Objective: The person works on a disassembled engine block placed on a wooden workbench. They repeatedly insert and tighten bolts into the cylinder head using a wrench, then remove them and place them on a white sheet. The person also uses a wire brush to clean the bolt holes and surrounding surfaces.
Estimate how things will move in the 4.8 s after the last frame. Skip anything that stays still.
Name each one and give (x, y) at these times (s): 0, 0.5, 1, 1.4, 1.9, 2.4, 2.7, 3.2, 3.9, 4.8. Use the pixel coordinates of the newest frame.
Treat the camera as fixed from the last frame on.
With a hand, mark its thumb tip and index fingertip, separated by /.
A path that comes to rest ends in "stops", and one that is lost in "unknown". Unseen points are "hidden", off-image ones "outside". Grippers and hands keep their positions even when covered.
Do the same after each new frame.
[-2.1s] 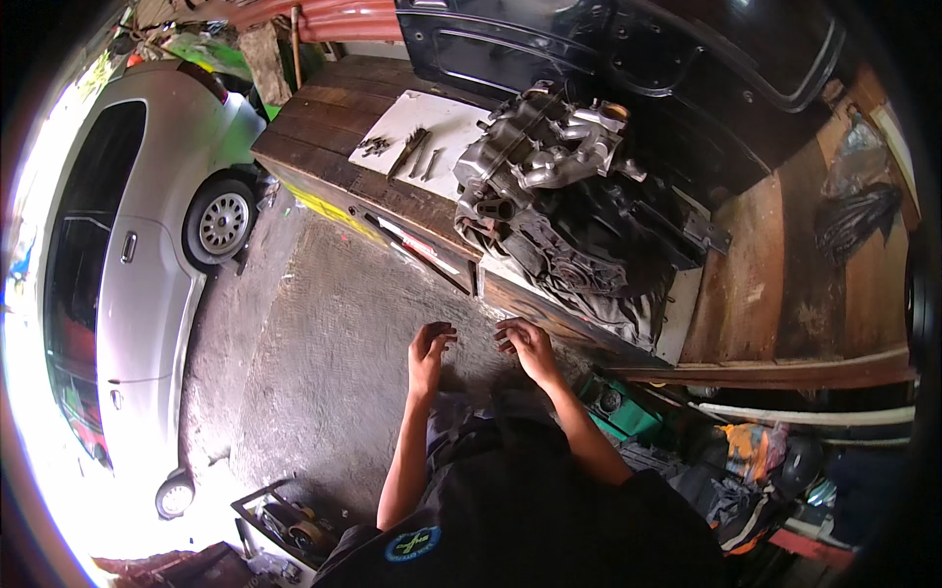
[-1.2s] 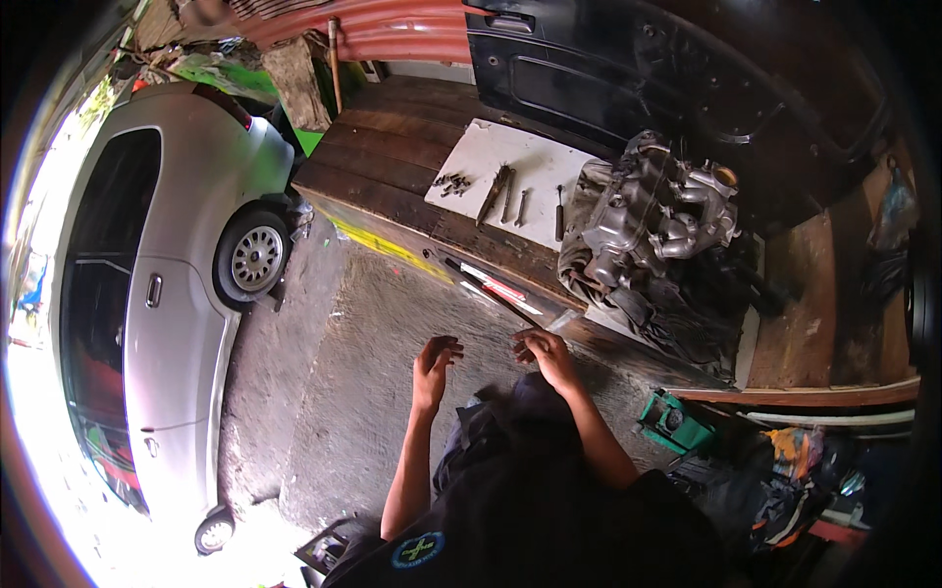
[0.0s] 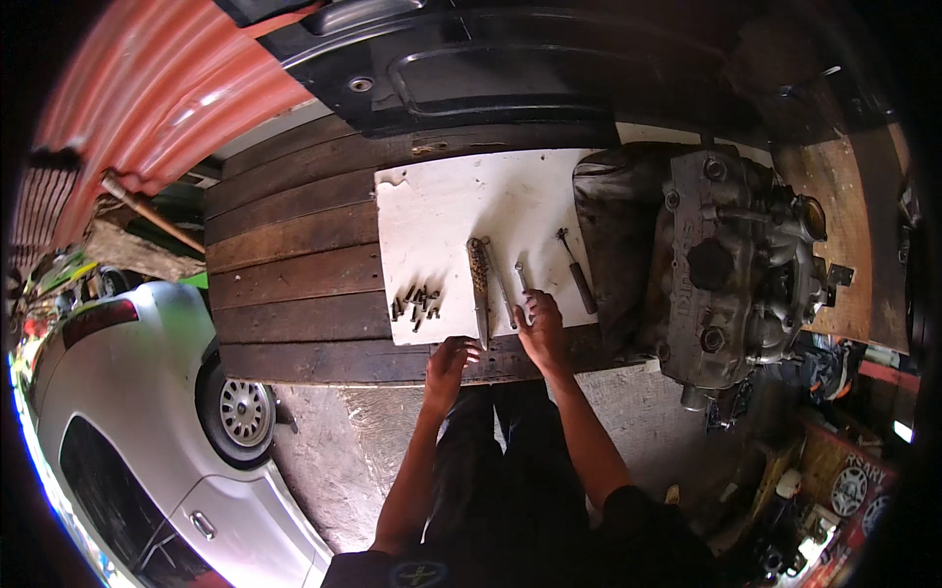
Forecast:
long silver combination wrench: (502, 288) (502, 279) (591, 324) (661, 378) (667, 406) (700, 394) (688, 379) (670, 360) (682, 368) (682, 371)
left hand: (464, 350)/(473, 343) (446, 332)/(455, 326) (525, 338)/(534, 328) (585, 366)/(583, 355) (641, 341)/(638, 329) (682, 336)/(679, 327) (680, 334)/(675, 326) (679, 327)/(667, 326) (684, 327)/(661, 321) (671, 328)/(667, 320)
right hand: (517, 309)/(526, 294) (491, 313)/(506, 305) (551, 350)/(563, 342) (625, 364)/(630, 356) (652, 429)/(654, 409) (656, 417)/(670, 400) (633, 402)/(650, 387) (612, 368)/(618, 357) (628, 378)/(608, 377) (631, 402)/(639, 390)

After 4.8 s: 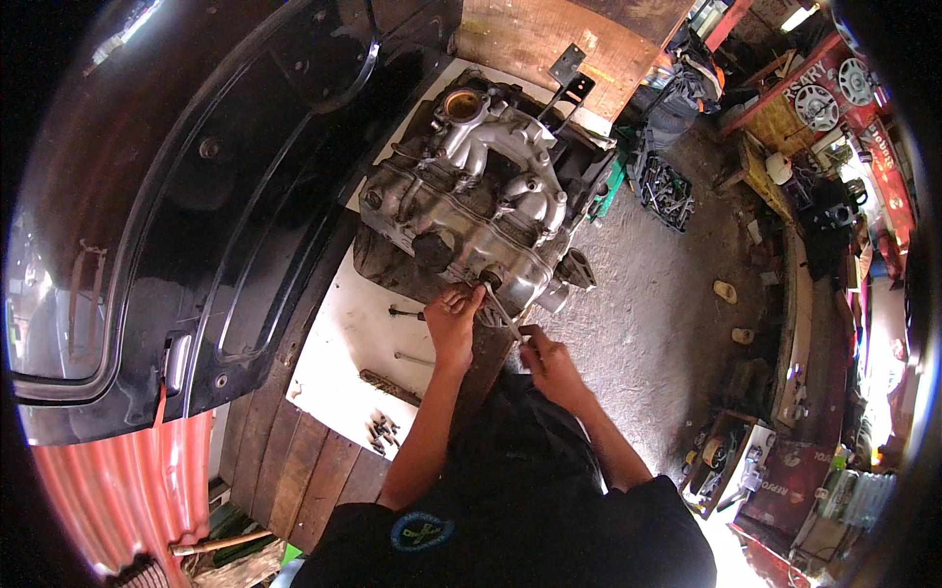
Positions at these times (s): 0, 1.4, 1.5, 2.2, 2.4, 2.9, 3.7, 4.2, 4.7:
long silver combination wrench: (503, 313) (496, 319) (495, 318) (486, 313) (501, 309) (510, 291) (486, 311) (484, 314) (508, 305)
right hand: (526, 349)/(522, 336) (506, 355)/(511, 335) (502, 354)/(509, 332) (485, 334)/(487, 331) (511, 339)/(513, 334) (536, 319)/(536, 313) (488, 338)/(495, 325) (483, 333)/(486, 321) (525, 323)/(530, 326)

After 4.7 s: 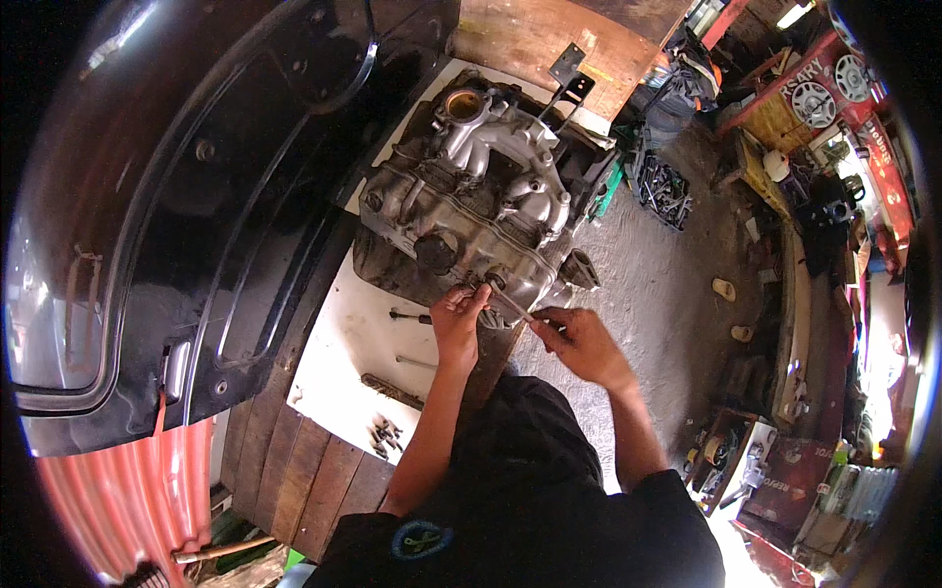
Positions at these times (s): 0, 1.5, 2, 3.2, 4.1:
long silver combination wrench: (514, 307) (487, 314) (518, 306) (495, 315) (487, 314)
right hand: (531, 326)/(536, 328) (480, 330)/(483, 315) (540, 331)/(537, 319) (501, 339)/(500, 325) (490, 338)/(491, 327)

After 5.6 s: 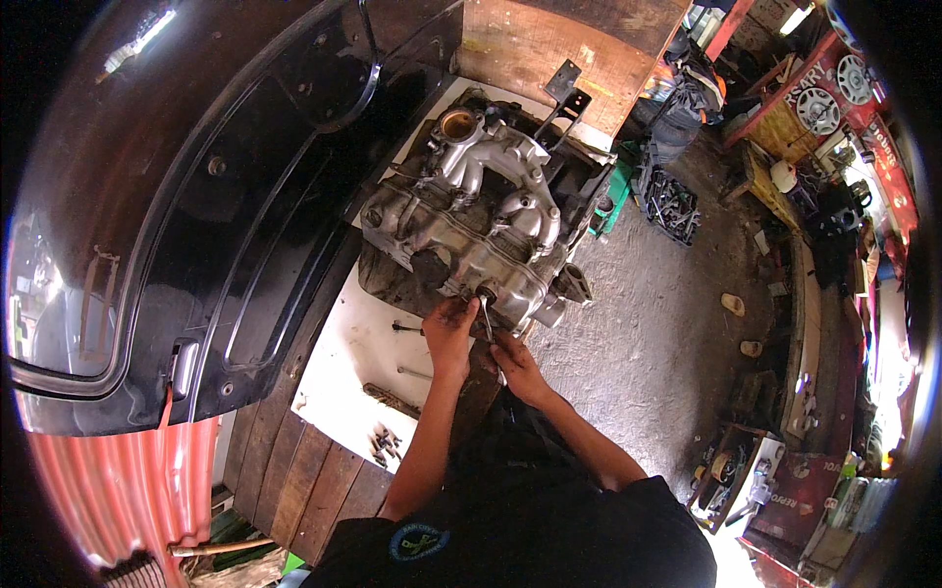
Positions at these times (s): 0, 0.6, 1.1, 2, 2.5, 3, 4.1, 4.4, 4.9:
right hand: (492, 346)/(484, 341) (499, 344)/(491, 347) (515, 336)/(507, 342) (486, 350)/(484, 343) (484, 350)/(482, 345) (478, 348)/(475, 340) (481, 345)/(476, 340) (523, 333)/(513, 336) (505, 358)/(498, 336)

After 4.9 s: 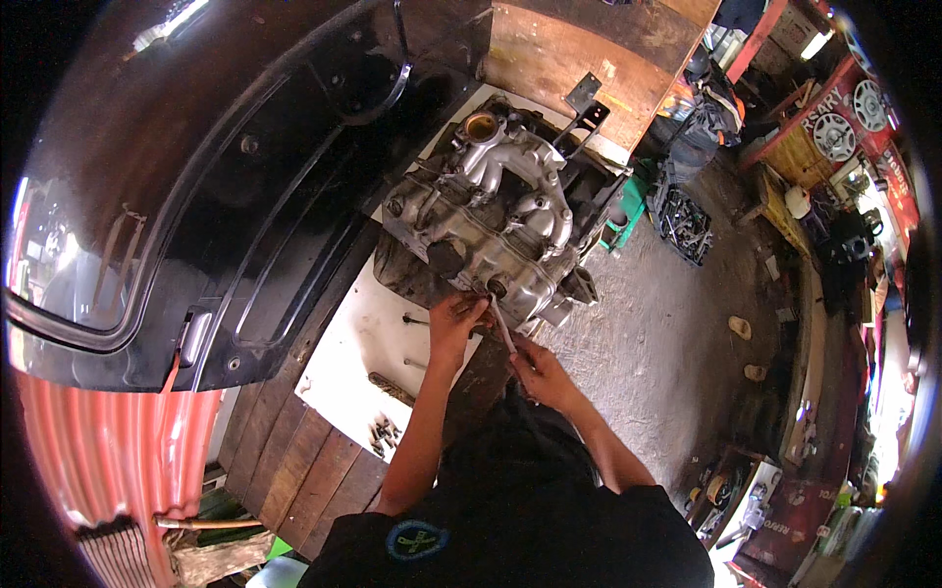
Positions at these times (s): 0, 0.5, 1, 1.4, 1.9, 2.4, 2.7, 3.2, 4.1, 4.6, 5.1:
long silver combination wrench: (505, 329) (485, 323) (485, 316) (510, 316) (515, 309) (499, 320) (497, 319) (515, 319) (494, 321) stops
right hand: (510, 355)/(505, 333) (488, 346)/(486, 336) (482, 337)/(479, 335) (522, 338)/(530, 347) (538, 337)/(543, 332) (500, 355)/(506, 344) (495, 352)/(498, 346) (528, 349)/(530, 347) (489, 348)/(495, 340) (481, 342)/(484, 337) (491, 346)/(496, 337)

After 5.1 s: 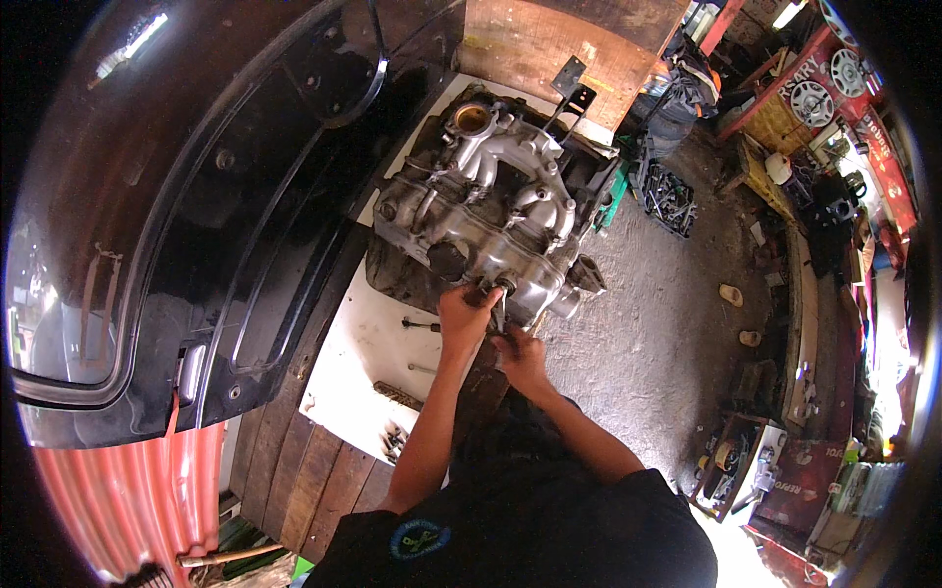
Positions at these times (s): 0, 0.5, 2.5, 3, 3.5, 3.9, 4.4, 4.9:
long silver combination wrench: (502, 318) (503, 296) (500, 320) (530, 268) (541, 315) (557, 306) (437, 373) (427, 394)
left hand: (500, 291)/(490, 297) (500, 288)/(502, 298) (499, 294)/(493, 299) (460, 308)/(463, 309) (443, 339)/(451, 341) (468, 330)/(477, 330) (397, 414)/(400, 406) (416, 438)/(419, 427)
right hand: (499, 343)/(503, 333) (534, 311)/(534, 310) (499, 342)/(505, 341) (552, 285)/(558, 278) (543, 336)/(543, 330) (550, 328)/(551, 320) (448, 383)/(442, 375) (432, 390)/(423, 383)

